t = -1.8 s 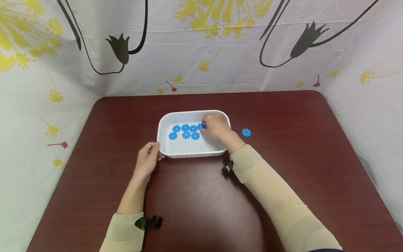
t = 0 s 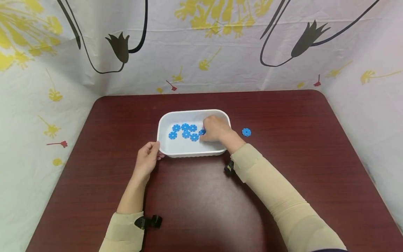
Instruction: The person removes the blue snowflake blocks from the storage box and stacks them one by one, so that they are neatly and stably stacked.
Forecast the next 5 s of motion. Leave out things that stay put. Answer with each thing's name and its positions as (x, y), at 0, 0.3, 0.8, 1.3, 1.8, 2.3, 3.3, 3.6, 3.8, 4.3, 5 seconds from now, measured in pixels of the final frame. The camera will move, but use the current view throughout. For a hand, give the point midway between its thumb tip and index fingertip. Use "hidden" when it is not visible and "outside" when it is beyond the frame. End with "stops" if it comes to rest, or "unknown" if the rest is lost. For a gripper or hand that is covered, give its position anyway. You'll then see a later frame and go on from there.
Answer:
blue snowflake block: (202, 132) (203, 133) (203, 135) (203, 136) (202, 137) (203, 136) (205, 130) (209, 129) (210, 127) (215, 125) (221, 122)
right hand: (208, 135) (209, 135) (208, 137) (208, 138) (208, 139) (208, 139) (211, 133) (214, 131) (216, 130) (221, 127) (227, 124)

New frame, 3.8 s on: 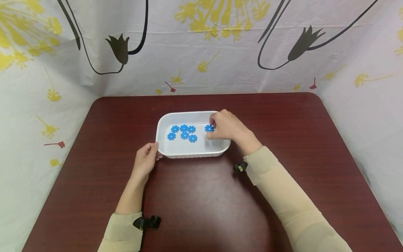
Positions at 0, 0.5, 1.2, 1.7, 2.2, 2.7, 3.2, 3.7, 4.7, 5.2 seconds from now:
blue snowflake block: (209, 128) (214, 126) (220, 123) (226, 121) (232, 121) (237, 121) (242, 122) (244, 126) (244, 131) (244, 131)
right hand: (214, 131) (219, 128) (225, 125) (231, 123) (236, 122) (243, 123) (247, 124) (249, 127) (249, 132) (249, 133)

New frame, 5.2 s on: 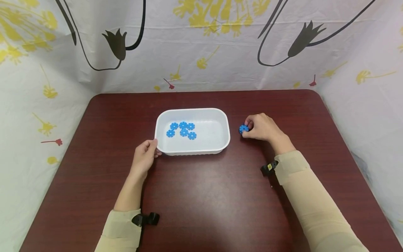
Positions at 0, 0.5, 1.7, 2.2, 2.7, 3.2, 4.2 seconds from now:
right hand: (249, 130) (248, 131) (248, 131) (249, 126) (250, 120) (247, 116) (241, 111)

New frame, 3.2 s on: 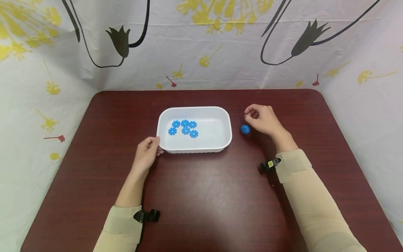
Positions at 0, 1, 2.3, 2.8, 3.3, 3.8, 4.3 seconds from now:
right hand: (250, 115) (244, 110) (231, 110) (225, 111) (218, 113) (209, 120) (203, 124)

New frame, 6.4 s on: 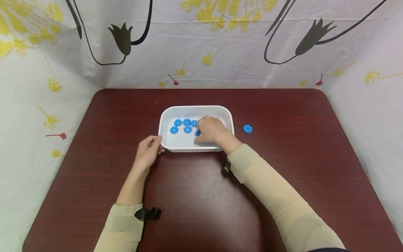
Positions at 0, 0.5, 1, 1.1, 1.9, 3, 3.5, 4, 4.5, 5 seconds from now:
blue snowflake block: (198, 133) (200, 131) (204, 128) (204, 128) (210, 124) (220, 119) (228, 118) (236, 117) (243, 117) (247, 122)
right hand: (204, 137) (204, 134) (208, 130) (209, 129) (215, 126) (225, 121) (233, 118) (240, 118) (247, 119) (252, 123)

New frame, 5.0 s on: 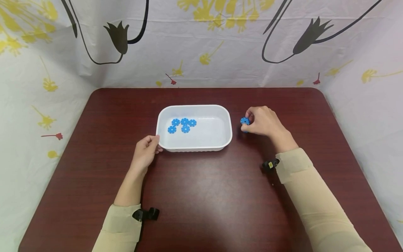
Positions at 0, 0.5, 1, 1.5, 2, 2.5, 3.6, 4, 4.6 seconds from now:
right hand: (250, 122) (250, 125) (250, 126) (250, 127) (250, 127) (248, 127) (246, 116) (242, 107) (230, 107)

